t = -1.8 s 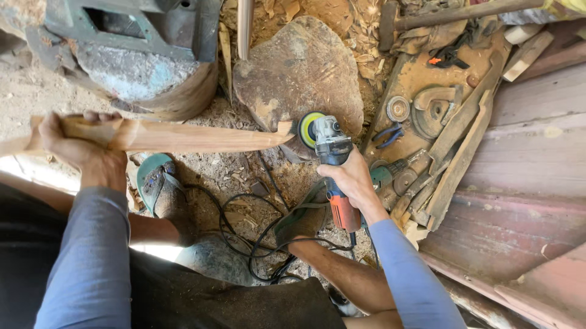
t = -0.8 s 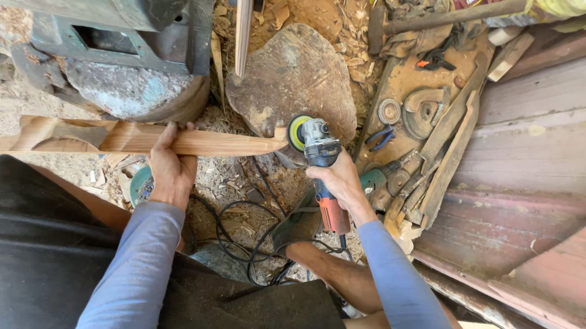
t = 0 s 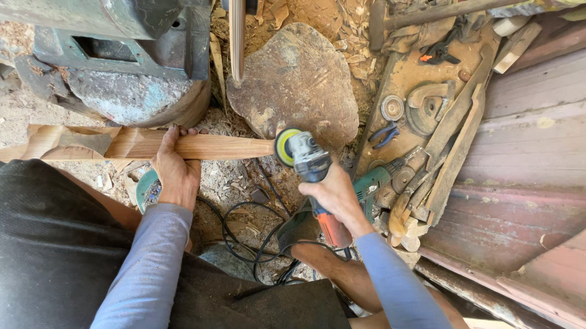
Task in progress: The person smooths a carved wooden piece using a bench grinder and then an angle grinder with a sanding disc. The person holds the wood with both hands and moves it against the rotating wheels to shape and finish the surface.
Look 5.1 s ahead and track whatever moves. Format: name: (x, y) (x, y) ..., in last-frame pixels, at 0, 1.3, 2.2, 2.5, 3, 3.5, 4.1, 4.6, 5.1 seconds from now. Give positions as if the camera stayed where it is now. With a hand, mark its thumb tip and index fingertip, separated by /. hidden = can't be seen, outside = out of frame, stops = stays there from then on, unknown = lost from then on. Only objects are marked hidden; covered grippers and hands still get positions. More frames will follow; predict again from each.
orange and black angle grinder: (317, 185) (328, 171) (328, 171) (326, 170) (324, 175) (325, 169) (326, 163) (322, 174) (319, 177)
right hand: (303, 188)/(317, 168) (315, 174)/(324, 159) (313, 171)/(323, 153) (312, 173)/(321, 157) (308, 176)/(319, 158) (310, 173)/(321, 157) (310, 167)/(319, 150) (306, 176)/(315, 160) (300, 184)/(307, 166)

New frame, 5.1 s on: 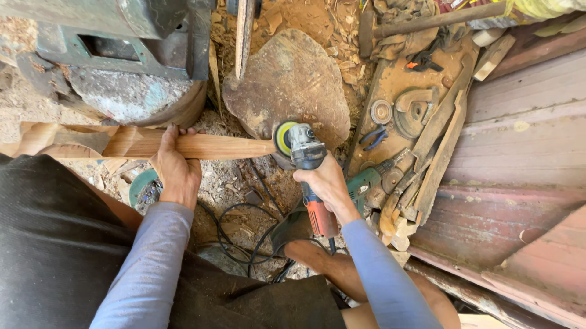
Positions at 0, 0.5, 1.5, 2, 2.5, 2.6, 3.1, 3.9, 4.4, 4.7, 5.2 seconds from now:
orange and black angle grinder: (314, 176) (316, 180) (306, 185) (301, 184) (303, 185) (302, 185) (305, 185) (284, 193) (329, 177) (323, 175) (322, 169)
right hand: (296, 183)/(303, 165) (296, 181)/(306, 165) (291, 187)/(297, 172) (284, 188)/(291, 173) (285, 189)/(292, 176) (287, 188)/(294, 175) (287, 187)/(294, 174) (268, 197)/(278, 174) (313, 178)/(320, 162) (305, 176)/(313, 162) (304, 172)/(311, 159)

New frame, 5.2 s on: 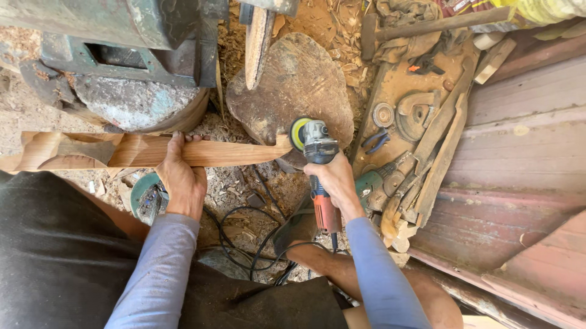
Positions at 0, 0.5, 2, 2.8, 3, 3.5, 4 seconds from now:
orange and black angle grinder: (322, 171) (323, 170) (341, 174) (316, 189) (314, 191) (316, 182) (314, 182)
left hand: (177, 134)/(175, 132) (177, 135)/(177, 133) (167, 135)/(162, 134) (172, 132)/(175, 133) (173, 133)/(173, 134) stops
right hand: (304, 175)/(310, 161) (306, 172)/(314, 159) (328, 167)/(332, 160) (300, 191)/(309, 175) (296, 193)/(304, 178) (299, 185)/(307, 169) (297, 183)/(304, 169)

